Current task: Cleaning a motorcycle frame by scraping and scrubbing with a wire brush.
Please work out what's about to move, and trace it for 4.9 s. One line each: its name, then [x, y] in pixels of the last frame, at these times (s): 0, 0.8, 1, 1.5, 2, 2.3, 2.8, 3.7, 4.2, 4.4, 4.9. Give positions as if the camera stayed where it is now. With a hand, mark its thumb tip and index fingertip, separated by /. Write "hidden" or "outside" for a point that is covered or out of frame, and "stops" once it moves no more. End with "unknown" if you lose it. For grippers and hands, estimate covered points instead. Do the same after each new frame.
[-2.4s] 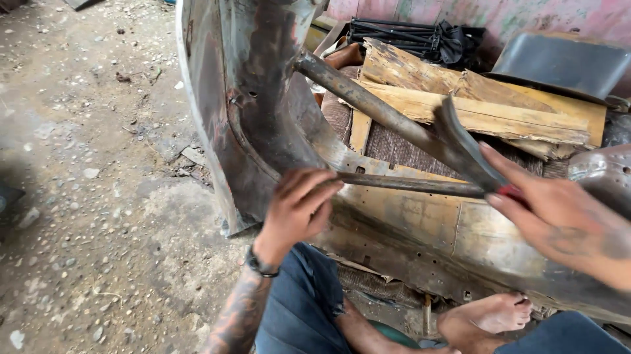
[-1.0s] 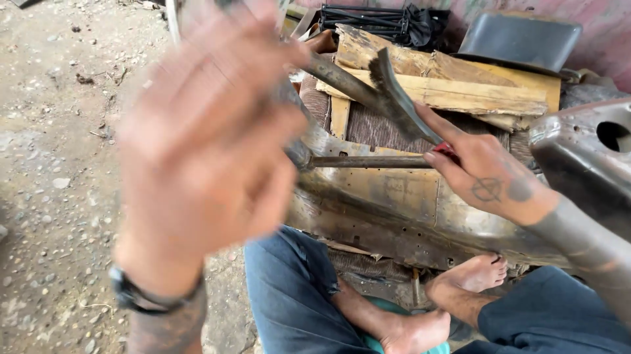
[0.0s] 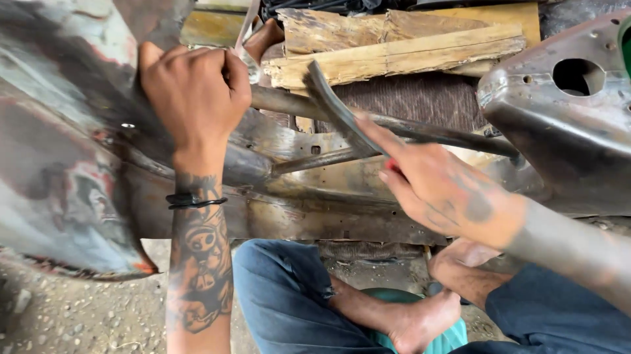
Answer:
wire brush with red handle: [347, 120] [297, 89] [343, 124] [326, 119] [334, 120] [298, 97] [299, 100] [314, 121] [329, 124] [293, 96] [311, 102]
left hand: [225, 51]/[225, 75] [220, 52]/[220, 77] [223, 57]/[222, 82] [225, 58]/[227, 71] [223, 64]/[225, 73] [226, 63]/[228, 84] [226, 67]/[229, 78] [225, 61]/[231, 71] stops
right hand: [389, 176]/[360, 113] [351, 144]/[310, 77] [389, 177]/[355, 113] [378, 173]/[341, 109] [377, 173]/[345, 108] [347, 149]/[312, 86] [348, 150]/[312, 87] [369, 180]/[329, 111] [385, 179]/[345, 112] [343, 147]/[305, 81] [363, 160]/[328, 95]

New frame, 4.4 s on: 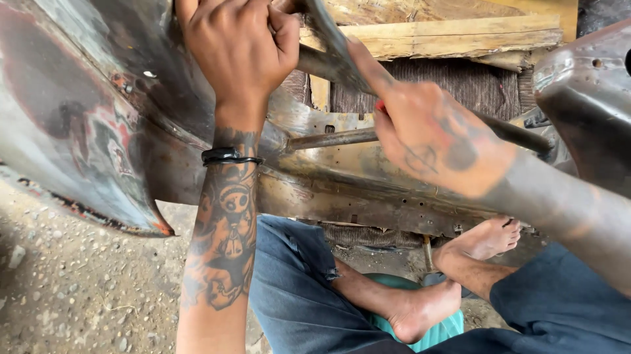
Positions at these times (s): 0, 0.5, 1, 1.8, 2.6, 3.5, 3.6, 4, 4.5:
wire brush with red handle: [341, 51] [359, 62] [370, 66] [347, 46] [350, 36] [366, 78] [360, 58] [375, 93] [564, 49]
left hand: [276, 2]/[276, 15] [274, 3]/[267, 23] [277, 11]/[266, 24] [271, 9]/outside [284, 7]/[274, 16] [278, 12]/[267, 26] [279, 9]/[267, 22] [277, 12]/[276, 3] [352, 35]/[353, 45]
right hand: [385, 115]/[358, 36] [403, 132]/[380, 55] [415, 136]/[385, 56] [384, 121]/[362, 35] [381, 105]/[369, 24] [404, 157]/[387, 76] [391, 134]/[382, 58] [407, 166]/[397, 91] [569, 96]/[568, 18]

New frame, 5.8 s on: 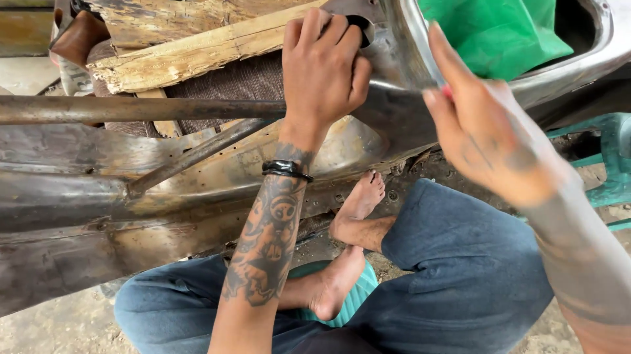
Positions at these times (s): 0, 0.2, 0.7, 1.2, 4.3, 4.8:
wire brush with red handle: [418, 39] [421, 73] [424, 38] [417, 37] hidden hidden
left hand: [362, 53]/[359, 37] [365, 53]/[360, 39] [364, 52]/[358, 41] [364, 55]/[353, 52] unknown
right hand: [433, 99]/[433, 29] [439, 135]/[444, 68] [436, 106]/[441, 38] [427, 105]/[442, 36] unknown

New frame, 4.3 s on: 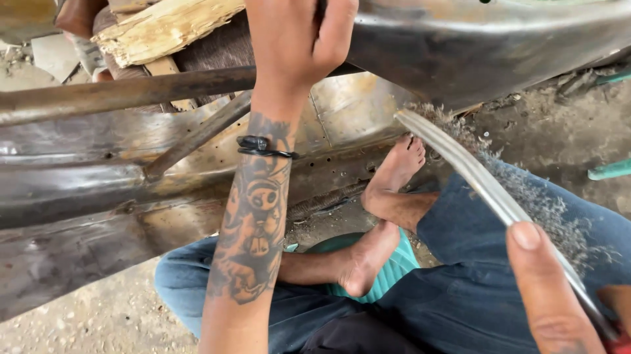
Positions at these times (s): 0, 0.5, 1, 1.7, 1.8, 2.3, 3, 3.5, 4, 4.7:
wire brush with red handle: hidden hidden hidden outside outside outside outside [432, 15] outside outside

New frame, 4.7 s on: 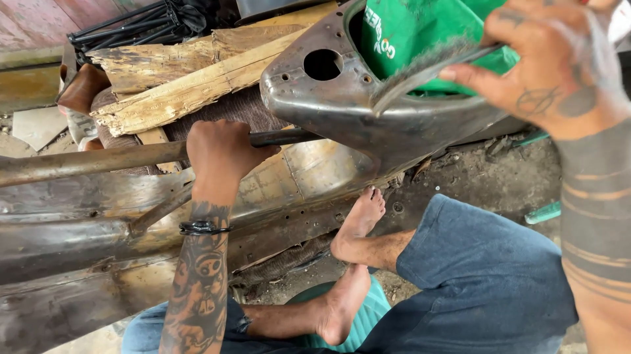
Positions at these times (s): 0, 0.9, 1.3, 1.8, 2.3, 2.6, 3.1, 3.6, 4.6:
wire brush with red handle: [446, 64] [437, 67] [445, 64] [414, 99] [442, 64] [441, 66] [419, 100] [443, 69] [436, 74]
right hand: [437, 80]/[488, 60] [426, 79]/[482, 62] [435, 72]/[483, 59] [404, 102]/[457, 84] [431, 70]/[492, 60] [425, 75]/[496, 63] [407, 98]/[469, 78] [429, 71]/[502, 62] [430, 78]/[491, 64]

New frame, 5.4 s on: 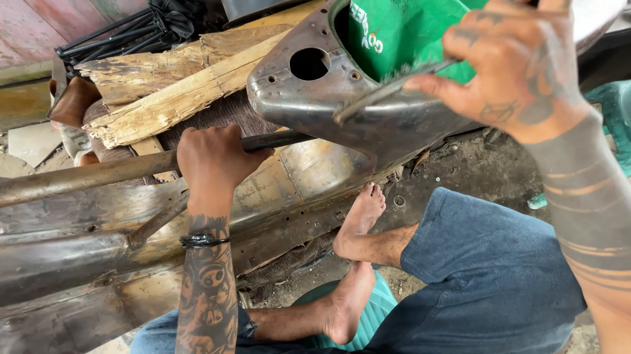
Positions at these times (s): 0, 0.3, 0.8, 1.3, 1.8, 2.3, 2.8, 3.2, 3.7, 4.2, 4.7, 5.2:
wire brush with red handle: [409, 79] [409, 81] [410, 76] [394, 81] [422, 86] [435, 90] [447, 90] [450, 89] [431, 87] [426, 89] [407, 91] [391, 95]
right hand: [408, 77]/[466, 62] [408, 76]/[465, 62] [402, 77]/[463, 62] [389, 86]/[449, 71] [420, 91]/[474, 75] [437, 90]/[481, 79] [453, 88]/[493, 77] [451, 92]/[494, 86] [433, 83]/[483, 77] [430, 83]/[476, 79] [405, 91]/[461, 82] [392, 95]/[448, 88]

